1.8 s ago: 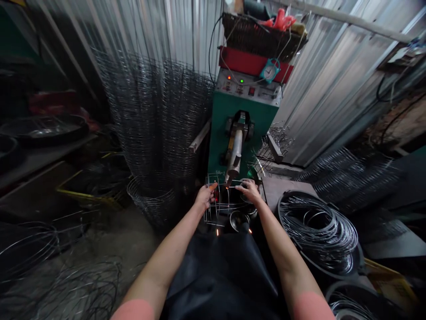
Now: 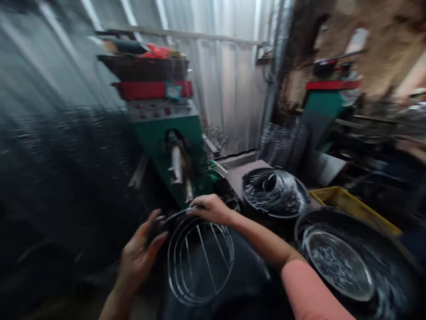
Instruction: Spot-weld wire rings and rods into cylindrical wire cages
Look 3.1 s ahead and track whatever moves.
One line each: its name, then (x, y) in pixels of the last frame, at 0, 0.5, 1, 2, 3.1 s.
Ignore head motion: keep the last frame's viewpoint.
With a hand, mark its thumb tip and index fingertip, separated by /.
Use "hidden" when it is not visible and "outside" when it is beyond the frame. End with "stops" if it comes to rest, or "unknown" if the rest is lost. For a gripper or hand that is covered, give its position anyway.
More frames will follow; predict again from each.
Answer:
cylindrical wire cage with handle: (200, 258) (195, 274) (209, 281) (210, 273) (207, 272)
left hand: (160, 235)/(157, 214) (159, 190)/(163, 187) (174, 212)/(176, 213) (172, 210)/(178, 205) (172, 207)/(178, 204)
right hand: (185, 215)/(186, 212) (192, 183)/(187, 181) (195, 207)/(191, 206) (197, 201)/(191, 200) (196, 200)/(192, 200)

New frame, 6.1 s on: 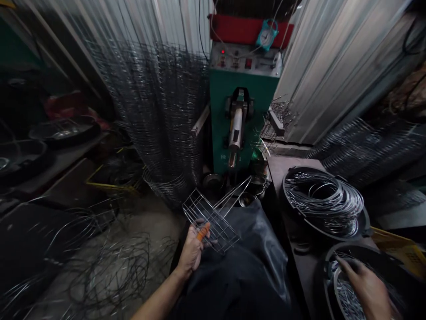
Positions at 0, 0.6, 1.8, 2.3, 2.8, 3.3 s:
cylindrical wire cage with handle: (212, 220) (212, 204) (212, 193) (211, 191) (213, 193) (211, 195)
left hand: (209, 227)/(203, 222) (210, 208)/(202, 204) (210, 193)/(202, 192) stops
right hand: (338, 258)/(341, 266) (241, 183)/(240, 189) (234, 167)/(235, 172) (238, 197)/(235, 201) stops

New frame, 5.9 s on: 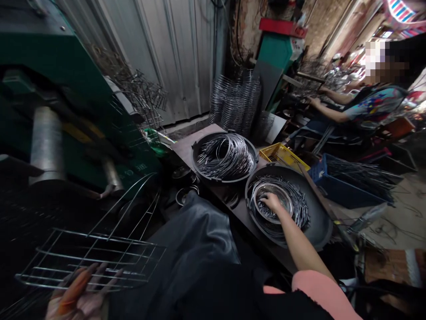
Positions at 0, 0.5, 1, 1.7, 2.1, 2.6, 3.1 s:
cylindrical wire cage with handle: hidden hidden (115, 245) (80, 275) (80, 265) (86, 259) (83, 252)
right hand: (264, 199)/(262, 196) (267, 197)/(265, 196) (250, 190)/(248, 189) (109, 204)/(125, 208) (112, 199)/(126, 205) (115, 197)/(120, 203) (106, 192)/(114, 197)

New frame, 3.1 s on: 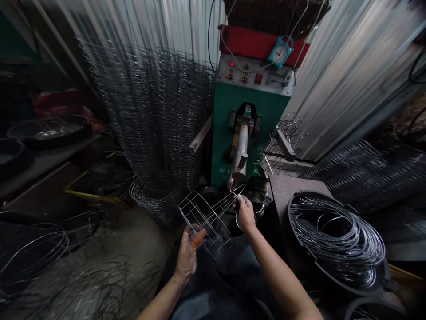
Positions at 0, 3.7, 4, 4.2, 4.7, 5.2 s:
cylindrical wire cage: hidden hidden hidden hidden (152, 193) (154, 181)
left hand: (202, 232)/(196, 226) outside (137, 229)/(137, 226) (163, 223)/(164, 219) (174, 210)/(174, 201) (142, 175)/(146, 174)

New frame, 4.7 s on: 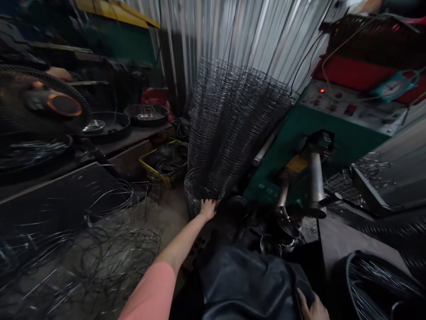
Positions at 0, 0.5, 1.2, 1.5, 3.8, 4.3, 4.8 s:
cylindrical wire cage: (202, 188) (214, 182) (272, 287) (288, 279) (284, 295) (284, 288) (282, 275)
left hand: (215, 212)/(216, 202) (209, 173)/(210, 173) (248, 225)/(247, 222) (277, 271)/(269, 255) (291, 297)/(273, 268) (288, 287)/(274, 265) (286, 276)/(273, 260)
right hand: (299, 289)/(305, 295) (301, 287)/(305, 289) outside/(309, 314) (309, 311)/(291, 298) unknown

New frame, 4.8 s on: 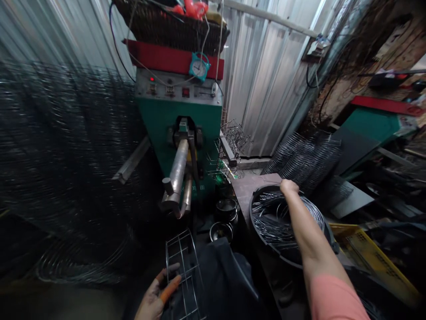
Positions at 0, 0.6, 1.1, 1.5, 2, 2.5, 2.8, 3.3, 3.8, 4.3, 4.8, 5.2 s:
cylindrical wire cage: (184, 276) (167, 305) (142, 288) (150, 279) (157, 263) (161, 255) (162, 251) (162, 249) (160, 250) (163, 246) (165, 245) (163, 241)
bent wire handle: (287, 203) (289, 191) (294, 190) (306, 213) (210, 224) (203, 221) (202, 218) (201, 215) (201, 214) (210, 212) (195, 224) (192, 221)
left hand: (179, 277)/(177, 266) (168, 292)/(168, 269) (145, 277)/(146, 257) (153, 266)/(153, 251) (155, 252)/(156, 247) (160, 240)/(160, 238) (161, 236)/(161, 234) (162, 231)/(160, 230) (162, 228)/(160, 228) (163, 227)/(160, 228) (164, 229)/(162, 229) (162, 225)/(160, 225)

